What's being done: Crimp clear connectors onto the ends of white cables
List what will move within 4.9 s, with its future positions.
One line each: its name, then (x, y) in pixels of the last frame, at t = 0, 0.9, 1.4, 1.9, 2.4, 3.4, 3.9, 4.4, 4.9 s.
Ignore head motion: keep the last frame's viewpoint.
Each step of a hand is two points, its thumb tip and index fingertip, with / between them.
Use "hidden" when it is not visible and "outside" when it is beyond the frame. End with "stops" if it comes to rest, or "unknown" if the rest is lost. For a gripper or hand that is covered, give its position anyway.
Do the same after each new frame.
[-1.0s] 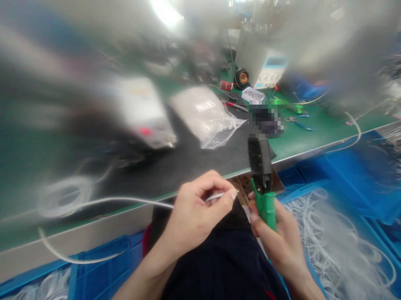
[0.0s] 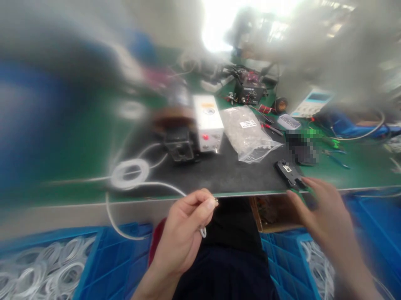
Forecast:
clear connector plug: hidden (261, 163) (245, 207) (243, 210) (239, 212) (238, 219) stops
left hand: (215, 201)/(211, 214) (229, 210)/(228, 220) (235, 213)/(238, 221) (234, 213)/(233, 223) (235, 217)/(236, 223) (235, 225)/(234, 224) stops
right hand: (288, 188)/(294, 175) (261, 165)/(259, 158) (248, 212)/(248, 204) (245, 217)/(245, 205) (242, 218)/(241, 210) (241, 226)/(241, 220) (245, 226)/(246, 217) (243, 229)/(243, 219) (243, 229)/(244, 217)

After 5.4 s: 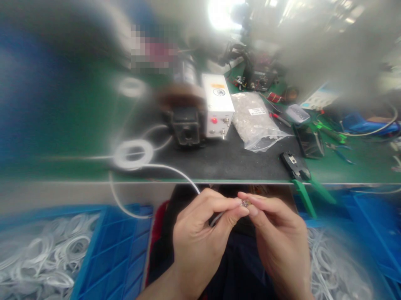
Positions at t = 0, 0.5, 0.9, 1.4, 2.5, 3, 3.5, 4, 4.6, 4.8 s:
coiled white cable: (133, 154) (132, 154) (125, 155) (123, 156) stops
clear connector plug: (245, 203) (234, 196) (216, 176) (206, 180) (208, 182) stops
left hand: (241, 210)/(241, 208) (230, 201)/(217, 188) (205, 187)/(207, 173) (201, 180)/(207, 174) (203, 183)/(211, 179) (204, 182)/(209, 179) (203, 184)/(209, 181) (204, 183)/(209, 180) (205, 183)/(209, 181) (204, 185)/(211, 176)
right hand: (247, 211)/(250, 203) (229, 213)/(230, 199) (211, 207)/(214, 220) (207, 212)/(215, 230) (209, 215)/(215, 232) (208, 216)/(216, 233) (209, 214)/(215, 232) stops

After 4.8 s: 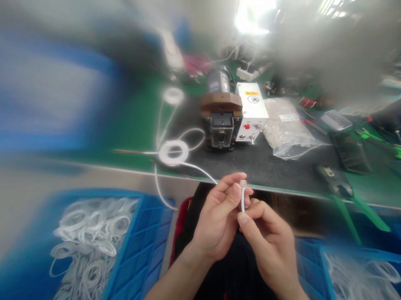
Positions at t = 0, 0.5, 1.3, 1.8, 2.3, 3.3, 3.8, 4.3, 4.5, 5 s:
coiled white cable: (174, 152) (172, 152) (172, 152) (172, 152) (171, 152) (175, 156) (191, 167) (166, 179) (170, 176) (170, 176)
clear connector plug: (243, 183) (238, 156) (221, 146) (221, 145) (221, 144) hidden hidden hidden (195, 204) (191, 212)
left hand: (238, 185)/(243, 178) (233, 217)/(237, 213) (221, 195)/(221, 191) (223, 194)/(222, 190) (222, 189)/(221, 183) (190, 168)/(186, 157) (205, 179)/(202, 172) (179, 194)/(192, 179) (186, 204)/(192, 194) (188, 212)/(188, 203)
right hand: (241, 215)/(244, 231) (232, 184)/(229, 182) (220, 155)/(219, 166) (220, 155)/(219, 166) (220, 150)/(218, 159) unknown

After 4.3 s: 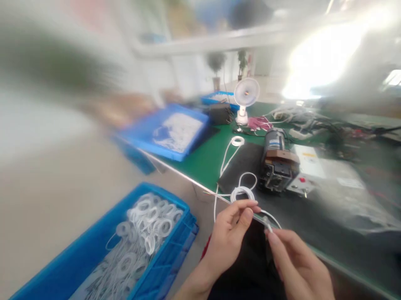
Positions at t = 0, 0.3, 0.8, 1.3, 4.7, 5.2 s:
left hand: (251, 211)/(257, 205) (253, 222)/(257, 216) (257, 226)/(258, 220) (258, 227)/(261, 220) unknown

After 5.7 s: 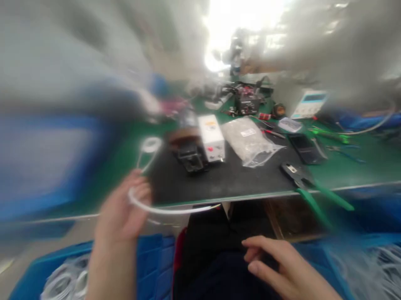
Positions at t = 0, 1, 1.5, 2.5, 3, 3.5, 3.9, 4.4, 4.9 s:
right hand: (255, 268)/(247, 247) (198, 223)/(189, 223) (194, 236)/(190, 253) (200, 231)/(192, 248) (201, 230)/(193, 244) (210, 224)/(206, 218) (206, 221)/(202, 217) (206, 221)/(203, 219) (206, 221)/(205, 223)

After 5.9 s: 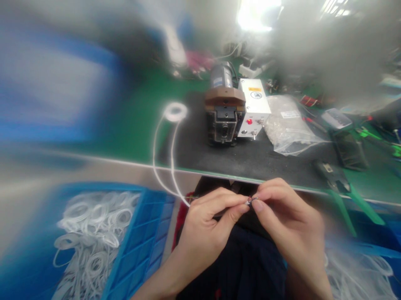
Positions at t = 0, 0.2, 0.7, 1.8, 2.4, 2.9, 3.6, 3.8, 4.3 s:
left hand: (244, 210)/(252, 207) (244, 209)/(251, 208) (242, 206)/(250, 207) (239, 207)/(246, 208) (238, 206)/(245, 206) (234, 195)/(244, 186) (237, 185)/(237, 185) stops
right hand: (253, 205)/(255, 203) (253, 204)/(255, 205) (253, 200)/(253, 202) (257, 206)/(253, 202) (255, 202)/(251, 194) (254, 202)/(253, 199) (239, 200)/(244, 184) (237, 200)/(238, 198) (240, 198)/(235, 196)

